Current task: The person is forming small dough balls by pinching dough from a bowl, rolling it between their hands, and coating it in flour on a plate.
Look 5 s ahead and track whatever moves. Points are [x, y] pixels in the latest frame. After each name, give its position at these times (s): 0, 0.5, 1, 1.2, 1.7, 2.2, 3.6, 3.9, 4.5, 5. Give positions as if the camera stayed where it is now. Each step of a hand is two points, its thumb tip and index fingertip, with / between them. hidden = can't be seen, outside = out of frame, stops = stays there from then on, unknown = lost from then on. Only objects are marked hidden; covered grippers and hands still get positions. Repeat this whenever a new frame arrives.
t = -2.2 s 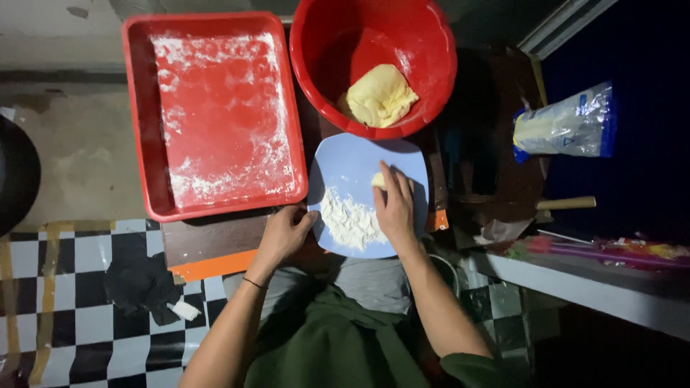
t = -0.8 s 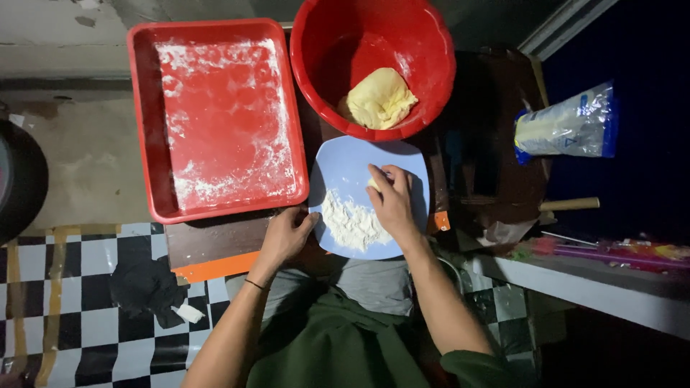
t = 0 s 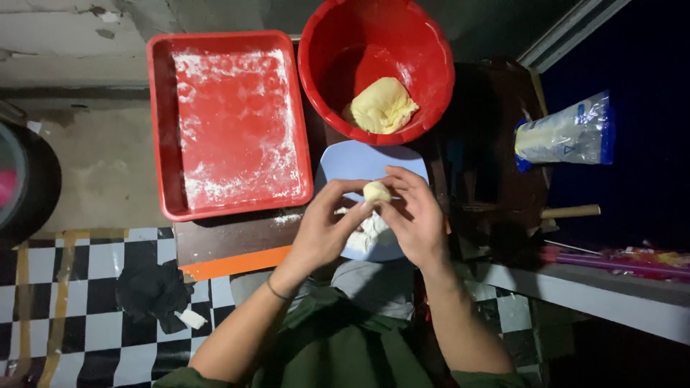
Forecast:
small pale dough piece: [376, 193] [394, 200] [384, 201] [385, 201] [358, 195] [373, 200] hidden hidden hidden hidden
left hand: [371, 204]/[372, 183] [397, 215]/[394, 189] [386, 204]/[380, 194] [387, 209]/[379, 191] [336, 155]/[382, 152] [342, 154]/[398, 155] [348, 231]/[374, 181] [341, 225]/[376, 191] [331, 238]/[382, 220] [383, 246]/[389, 208]
right hand: [378, 205]/[391, 168] [401, 212]/[410, 178] [389, 211]/[391, 186] [393, 206]/[393, 183] [361, 218]/[364, 193] [388, 228]/[389, 129] [331, 327]/[321, 230] [323, 338]/[315, 248] [355, 302]/[360, 227] [374, 247]/[384, 198]

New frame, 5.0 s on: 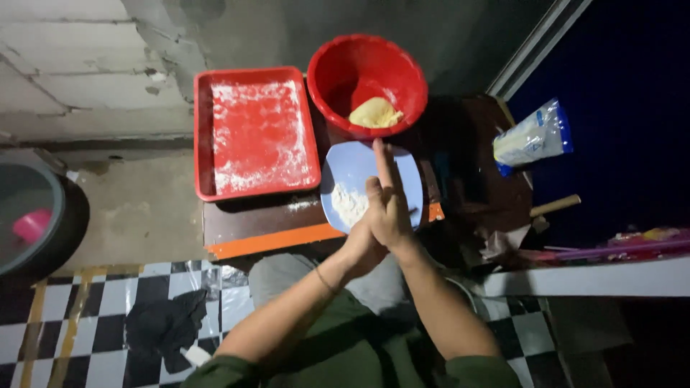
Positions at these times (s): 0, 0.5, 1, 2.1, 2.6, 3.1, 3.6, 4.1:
left hand: [381, 191]/[384, 168] [361, 185]/[364, 169] [356, 191]/[385, 191] [376, 164]/[389, 181] [339, 213]/[360, 182] [361, 193]/[380, 177] [352, 179]/[371, 139] [358, 161]/[381, 140]
right hand: [373, 179]/[377, 144] [374, 187]/[382, 146] [337, 223]/[334, 167] [357, 167]/[371, 129] [350, 176]/[372, 146] [377, 177]/[398, 155] [370, 164]/[366, 117] [349, 181]/[355, 130]

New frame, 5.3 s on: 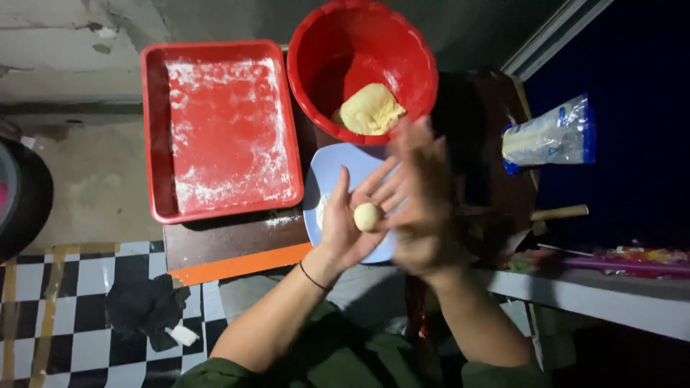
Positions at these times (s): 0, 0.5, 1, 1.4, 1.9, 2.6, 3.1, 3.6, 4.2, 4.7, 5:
small pale dough piece: [367, 217] [366, 210] [360, 206] [352, 196] [359, 193] [355, 203] [359, 218] [341, 209] [344, 209] [354, 209] [358, 210]
left hand: [336, 189]/[374, 160] [339, 163]/[391, 152] [342, 169]/[384, 160] [336, 165]/[376, 158] [339, 161]/[383, 155] [337, 166]/[378, 161] [345, 183]/[374, 174] [344, 209]/[345, 194] [337, 203]/[346, 195] [342, 200]/[353, 193] [347, 205]/[355, 195]
right hand: [389, 212]/[402, 134] [358, 230]/[360, 196] [373, 209]/[368, 188] [360, 217]/[352, 194] [378, 211]/[356, 193] [381, 199]/[370, 186] [361, 224]/[364, 211] [371, 218]/[371, 204] [373, 215]/[374, 213] [376, 230]/[355, 209] [381, 222]/[370, 203]

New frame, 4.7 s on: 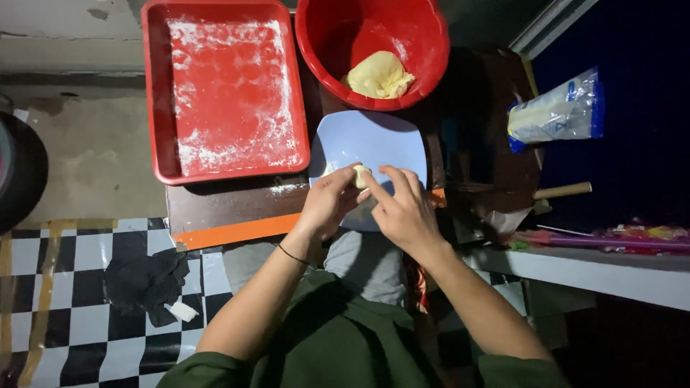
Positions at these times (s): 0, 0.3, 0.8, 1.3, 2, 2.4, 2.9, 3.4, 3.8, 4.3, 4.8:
small pale dough piece: [361, 177] [365, 179] [376, 184] [386, 167] [382, 163] [379, 160] [379, 172] [379, 190] [382, 200] [387, 213] [388, 209]
left hand: [349, 168]/[360, 162] [354, 173]/[361, 165] [364, 181]/[371, 169] [338, 174]/[348, 168] [359, 144]/[369, 141] [373, 140]/[391, 141] [366, 159]/[386, 148] [372, 173]/[391, 160] [380, 182]/[396, 180] [389, 213]/[390, 199] [392, 217]/[393, 190]
right hand: [383, 198]/[364, 174] [390, 188]/[379, 167] [377, 186]/[380, 178] [385, 171]/[385, 170] [377, 162]/[381, 163] [384, 162]/[395, 149] [369, 191]/[380, 172] [375, 196]/[378, 186] [374, 207]/[368, 196] [386, 222]/[391, 215] [398, 217]/[398, 203]

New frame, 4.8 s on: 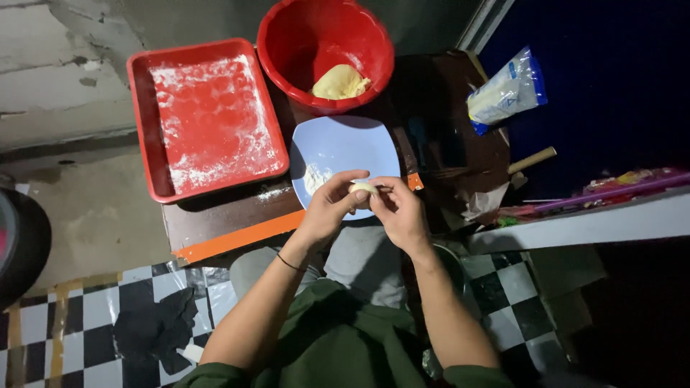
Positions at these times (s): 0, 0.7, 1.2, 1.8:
small pale dough piece: [363, 189] [368, 180] [371, 175] [370, 166]
left hand: [367, 193]/[364, 171] [355, 174]/[369, 164] [357, 173]/[366, 162] [369, 165]/[377, 160]
right hand: [373, 194]/[371, 182] [376, 182]/[374, 168] [382, 173]/[378, 160] [383, 170]/[378, 161]

